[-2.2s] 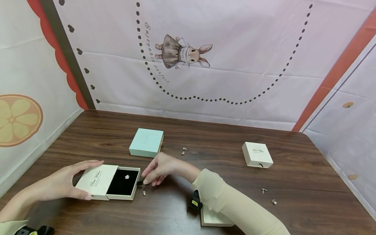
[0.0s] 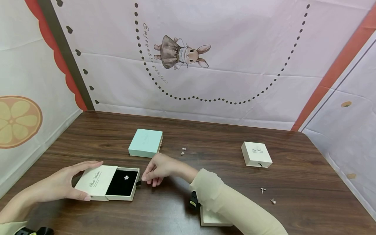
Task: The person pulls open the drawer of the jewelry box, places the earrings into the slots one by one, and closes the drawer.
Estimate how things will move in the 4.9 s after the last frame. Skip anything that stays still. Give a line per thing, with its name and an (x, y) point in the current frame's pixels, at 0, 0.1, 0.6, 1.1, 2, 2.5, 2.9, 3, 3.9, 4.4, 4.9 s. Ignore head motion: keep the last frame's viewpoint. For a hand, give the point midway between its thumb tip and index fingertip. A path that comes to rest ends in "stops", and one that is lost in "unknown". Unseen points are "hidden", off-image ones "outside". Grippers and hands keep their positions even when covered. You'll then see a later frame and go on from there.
flower stud earring: (143, 180) (143, 178) (142, 177) (136, 171) (126, 180) (123, 182) (121, 185) (119, 185) (120, 187) (116, 188) (117, 187)
right hand: (140, 182) (140, 180) (140, 177) (133, 174) (121, 182) (116, 180) (116, 183) (115, 183) (117, 189) (113, 190) (112, 188)

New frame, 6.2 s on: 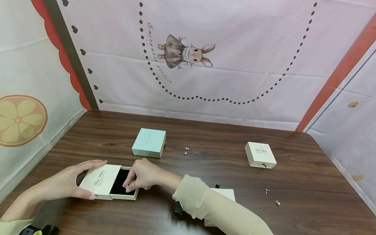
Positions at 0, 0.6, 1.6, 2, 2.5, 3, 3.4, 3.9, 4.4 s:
cream drawer jewelry box: (108, 181) (108, 182) (110, 182) (109, 183) (108, 183) (105, 183) (104, 183) (103, 183) (100, 183)
right hand: (121, 191) (122, 190) (140, 174) (139, 176) (135, 177) (131, 176) (129, 175) (125, 175) (121, 175)

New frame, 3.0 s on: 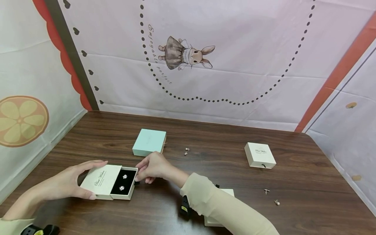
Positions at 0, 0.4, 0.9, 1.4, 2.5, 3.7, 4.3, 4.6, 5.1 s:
cream drawer jewelry box: (107, 181) (107, 181) (105, 181) (104, 182) (102, 181) (113, 191) stops
right hand: (132, 176) (130, 175) (126, 175) (122, 175) (116, 173) (145, 152) (156, 143) (160, 141) (163, 139)

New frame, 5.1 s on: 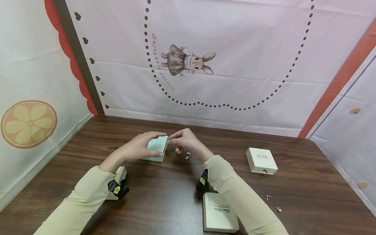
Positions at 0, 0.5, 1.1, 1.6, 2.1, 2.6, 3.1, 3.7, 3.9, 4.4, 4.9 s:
left hand: (162, 144) (161, 141) (158, 145) (155, 145) (153, 145) (151, 145) stops
right hand: (165, 142) (166, 142) (164, 148) (164, 150) (163, 150) (166, 151) (170, 152) (175, 152) (177, 153) (179, 153) (181, 153)

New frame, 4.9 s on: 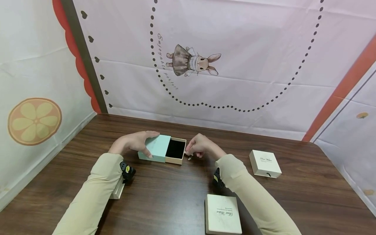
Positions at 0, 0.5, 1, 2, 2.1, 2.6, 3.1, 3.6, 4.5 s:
small silver stud earring: (192, 154) (192, 154) (190, 155) (190, 144) (189, 143) (186, 141) (180, 142) (176, 145) (176, 147)
right hand: (184, 154) (189, 151) (188, 155) (189, 145) (187, 144) (184, 140) (177, 141) (173, 144) (172, 147)

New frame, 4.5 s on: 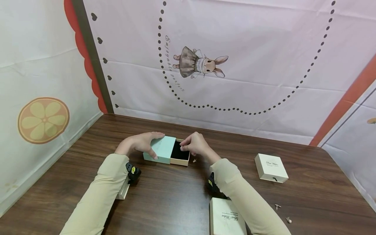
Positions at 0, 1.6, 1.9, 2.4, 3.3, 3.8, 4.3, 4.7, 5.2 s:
small silver stud earring: (194, 161) (194, 161) (194, 161) (195, 162) (197, 152) (196, 149) (196, 145) (192, 145) (189, 147)
right hand: (178, 148) (195, 153) (194, 159) (193, 162) (196, 153) (195, 150) (194, 145) (191, 146) (187, 145)

